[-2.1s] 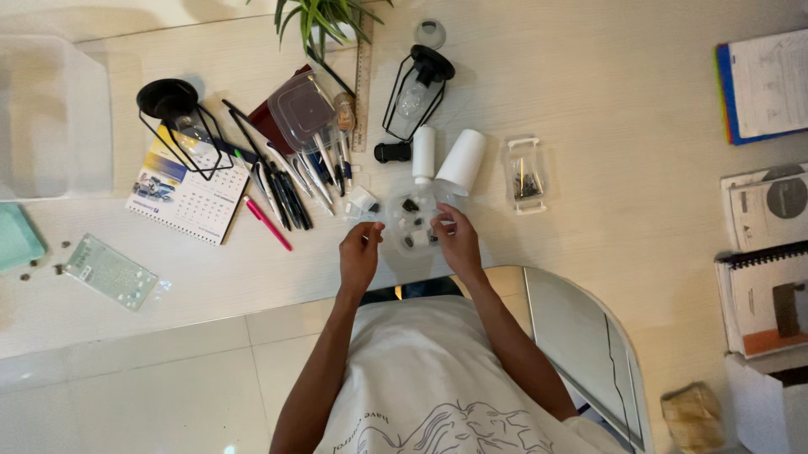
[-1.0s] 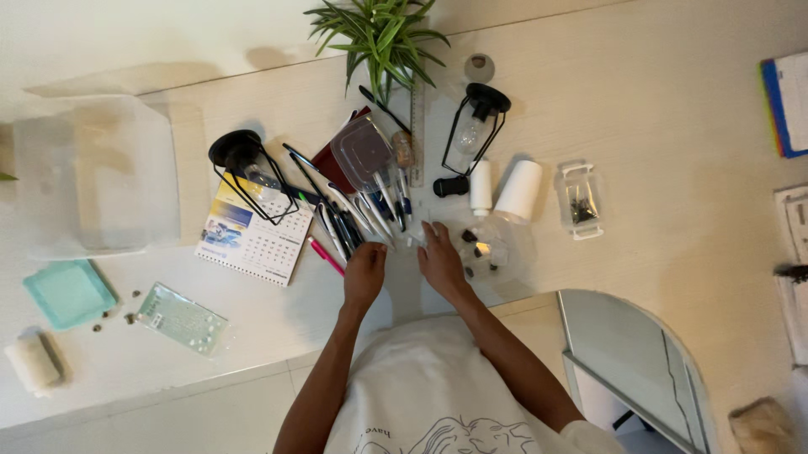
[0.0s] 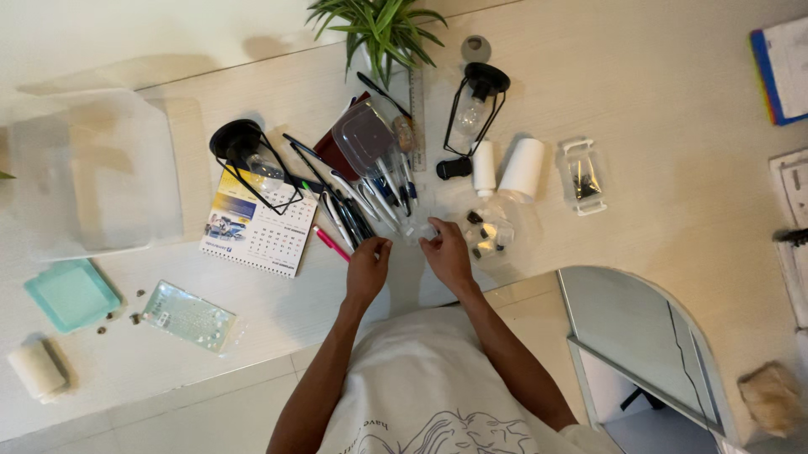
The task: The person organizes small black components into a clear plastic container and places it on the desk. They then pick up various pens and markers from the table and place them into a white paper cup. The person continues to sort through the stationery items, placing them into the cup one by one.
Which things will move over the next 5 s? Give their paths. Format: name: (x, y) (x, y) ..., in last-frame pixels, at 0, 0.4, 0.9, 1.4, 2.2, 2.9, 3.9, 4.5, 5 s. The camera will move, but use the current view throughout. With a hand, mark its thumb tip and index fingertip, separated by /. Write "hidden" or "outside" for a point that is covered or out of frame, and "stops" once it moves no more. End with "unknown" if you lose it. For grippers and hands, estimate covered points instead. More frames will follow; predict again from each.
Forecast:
small translucent white plastic square: (425, 232) (433, 230) (472, 231) (491, 225) hidden hidden hidden hidden hidden
small clear plastic square: hidden hidden hidden (415, 243) (415, 243) (417, 239) (423, 243) (476, 225) (492, 228)
left hand: (388, 242)/(387, 243) (403, 241)/(402, 242) (449, 240)/(446, 240) (460, 242)/(454, 234) (419, 254)/(410, 248) (409, 253)/(406, 243) (416, 240)/(414, 253) (444, 231)/(446, 238) (447, 241)/(437, 233)
right hand: (421, 240)/(430, 218) (440, 234)/(439, 226) (477, 235)/(474, 225) (500, 227)/(495, 215) (461, 236)/(456, 231) (430, 252)/(425, 234) (429, 245)/(430, 241) (483, 230)/(482, 223) (495, 229)/(492, 221)

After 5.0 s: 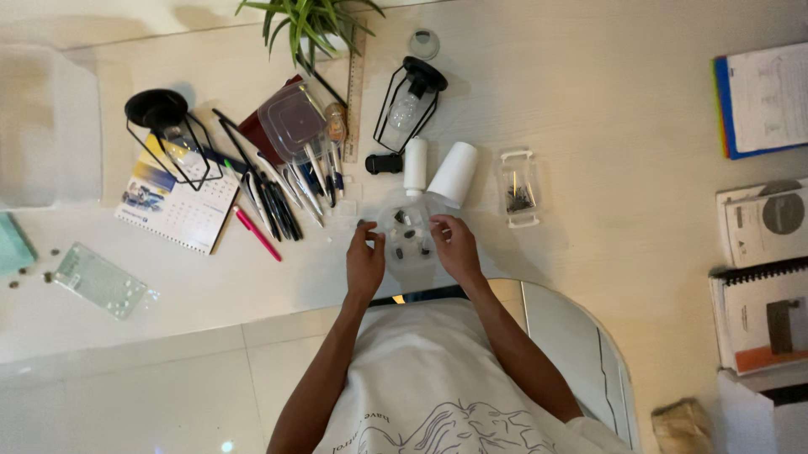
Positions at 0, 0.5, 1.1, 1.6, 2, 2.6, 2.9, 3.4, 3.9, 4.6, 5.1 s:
left hand: (381, 234)/(374, 225) (377, 243)/(375, 229) (338, 244)/(339, 234) (340, 243)/(342, 236) (336, 243)/(342, 237) (344, 246)/(343, 238) (363, 243)/(360, 234) (410, 238)/(407, 226) (389, 227)/(388, 221) (349, 240)/(348, 234) (331, 226)/(332, 206)
right hand: (433, 227)/(433, 219) (422, 232)/(422, 225) (370, 251)/(370, 238) (369, 251)/(367, 232) (371, 250)/(369, 240) (369, 262)/(369, 260) (378, 258)/(375, 247) (443, 239)/(444, 228) (448, 234)/(446, 223) (411, 231)/(408, 223) (352, 241)/(348, 218)

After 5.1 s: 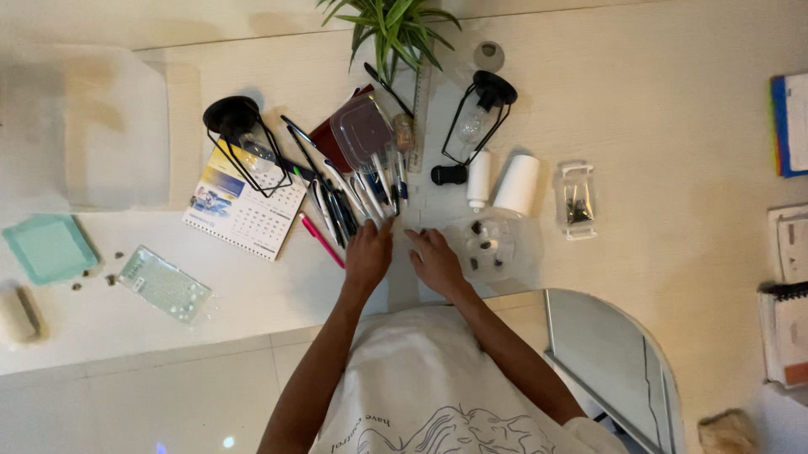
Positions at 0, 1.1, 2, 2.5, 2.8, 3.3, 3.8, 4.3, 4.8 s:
small clear plastic square: hidden hidden hidden (412, 234) (439, 241) (486, 236) (495, 236) (501, 233) (492, 232)
left hand: (389, 237)/(390, 217) (391, 231)/(389, 211) (392, 246)/(391, 238) (395, 253)/(394, 247) (403, 256)/(404, 254) (445, 256)/(443, 245) (470, 253)/(463, 246) (475, 252)/(466, 245) (472, 252)/(466, 240)
right hand: (410, 253)/(407, 230) (404, 232)/(405, 218) (404, 237)/(410, 233) (417, 235)/(423, 232) (442, 244)/(443, 234) (495, 240)/(494, 229) (502, 240)/(502, 231) (510, 235)/(510, 229) (501, 236)/(499, 230)

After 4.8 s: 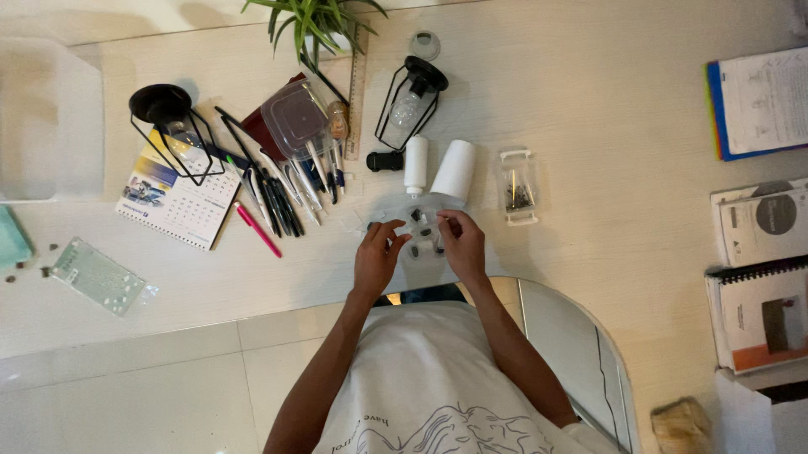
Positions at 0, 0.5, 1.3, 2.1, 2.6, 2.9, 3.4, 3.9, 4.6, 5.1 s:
left hand: (408, 236)/(402, 224) (338, 230)/(332, 222) (319, 226)/(317, 208) (322, 232)/(325, 217) (327, 232)/(327, 228) (327, 232)/(322, 226) (361, 241)/(357, 238) (408, 228)/(403, 226) (397, 228)/(398, 221) (381, 231)/(383, 226)
right hand: (439, 220)/(439, 216) (380, 227)/(380, 222) (343, 226)/(335, 199) (339, 222)/(339, 216) (349, 232)/(345, 224) (357, 235)/(353, 225) (400, 232)/(396, 219) (451, 222)/(446, 216) stops

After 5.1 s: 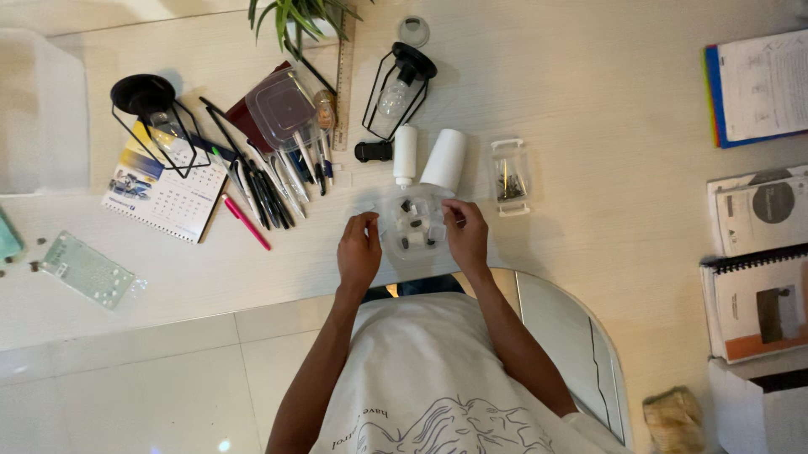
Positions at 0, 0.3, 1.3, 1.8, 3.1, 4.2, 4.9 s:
left hand: (374, 222)/(375, 216) (348, 225)/(351, 220) (306, 179)/(302, 159) (307, 179)/(300, 170) (382, 226)/(377, 215) (351, 248)/(352, 240) (346, 243)/(346, 225)
right hand: (445, 209)/(444, 203) (419, 214)/(417, 207) (334, 178)/(331, 151) (336, 181)/(336, 169) (408, 202)/(407, 193) (413, 225)/(410, 213) (370, 238)/(366, 227)

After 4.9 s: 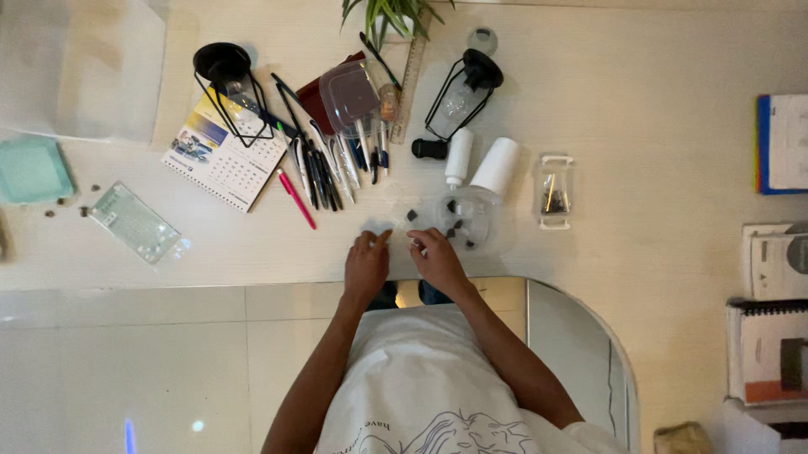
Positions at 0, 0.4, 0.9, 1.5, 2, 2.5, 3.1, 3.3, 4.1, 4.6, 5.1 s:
left hand: (386, 248)/(390, 230) (387, 247)/(396, 227) (381, 243)/(390, 233) (383, 247)/(379, 243) (400, 240)/(399, 234) (443, 241)/(442, 234) (425, 240)/(431, 228) (413, 240)/(417, 229) (377, 228)/(380, 222) (369, 228)/(372, 218) (367, 227)/(370, 218)
right hand: (411, 247)/(408, 235) (411, 251)/(411, 226) (409, 248)/(411, 231) (409, 252)/(412, 246) (416, 269)/(423, 263) (475, 246)/(482, 246) (475, 239)/(481, 237) (465, 237)/(470, 231) (427, 226)/(427, 218) (404, 235)/(407, 214) (393, 236)/(395, 220)

